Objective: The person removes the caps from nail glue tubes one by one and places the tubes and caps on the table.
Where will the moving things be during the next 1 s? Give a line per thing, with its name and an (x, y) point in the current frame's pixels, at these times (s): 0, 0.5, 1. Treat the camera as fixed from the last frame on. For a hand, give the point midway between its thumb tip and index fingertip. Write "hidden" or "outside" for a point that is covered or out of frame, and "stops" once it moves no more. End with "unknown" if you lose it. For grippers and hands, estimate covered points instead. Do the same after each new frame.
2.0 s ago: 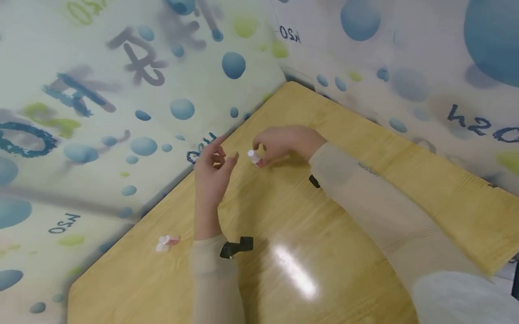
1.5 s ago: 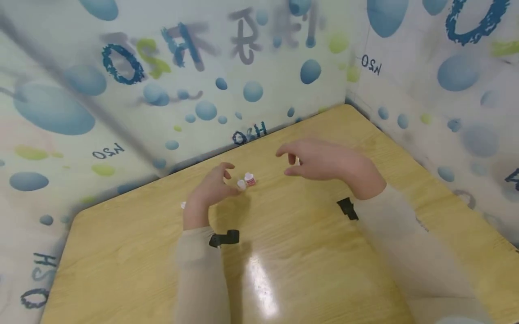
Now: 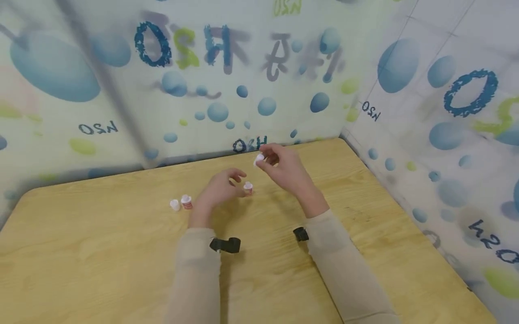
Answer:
white glue cap: (259, 159) (252, 170) (249, 174)
right hand: (253, 157) (245, 170) (244, 175)

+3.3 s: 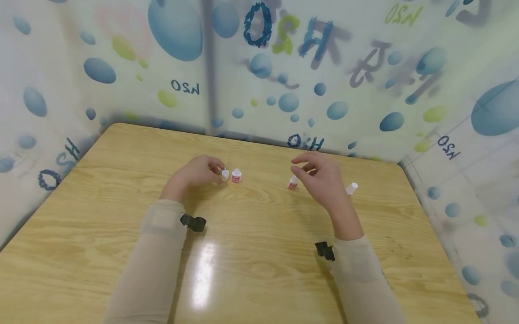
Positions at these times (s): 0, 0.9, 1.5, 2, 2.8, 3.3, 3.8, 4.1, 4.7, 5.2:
white glue cap: (225, 174) (237, 136) (241, 157) (242, 158) (236, 167) (238, 168) (240, 172) (241, 173) (241, 168) (240, 168)
left hand: (221, 176) (235, 138) (232, 176) (232, 179) (232, 179) (234, 179) stops
right hand: (288, 166) (239, 137) (236, 156) (236, 158) (231, 165) (234, 170) (237, 169) (238, 169) (340, 137) (349, 176)

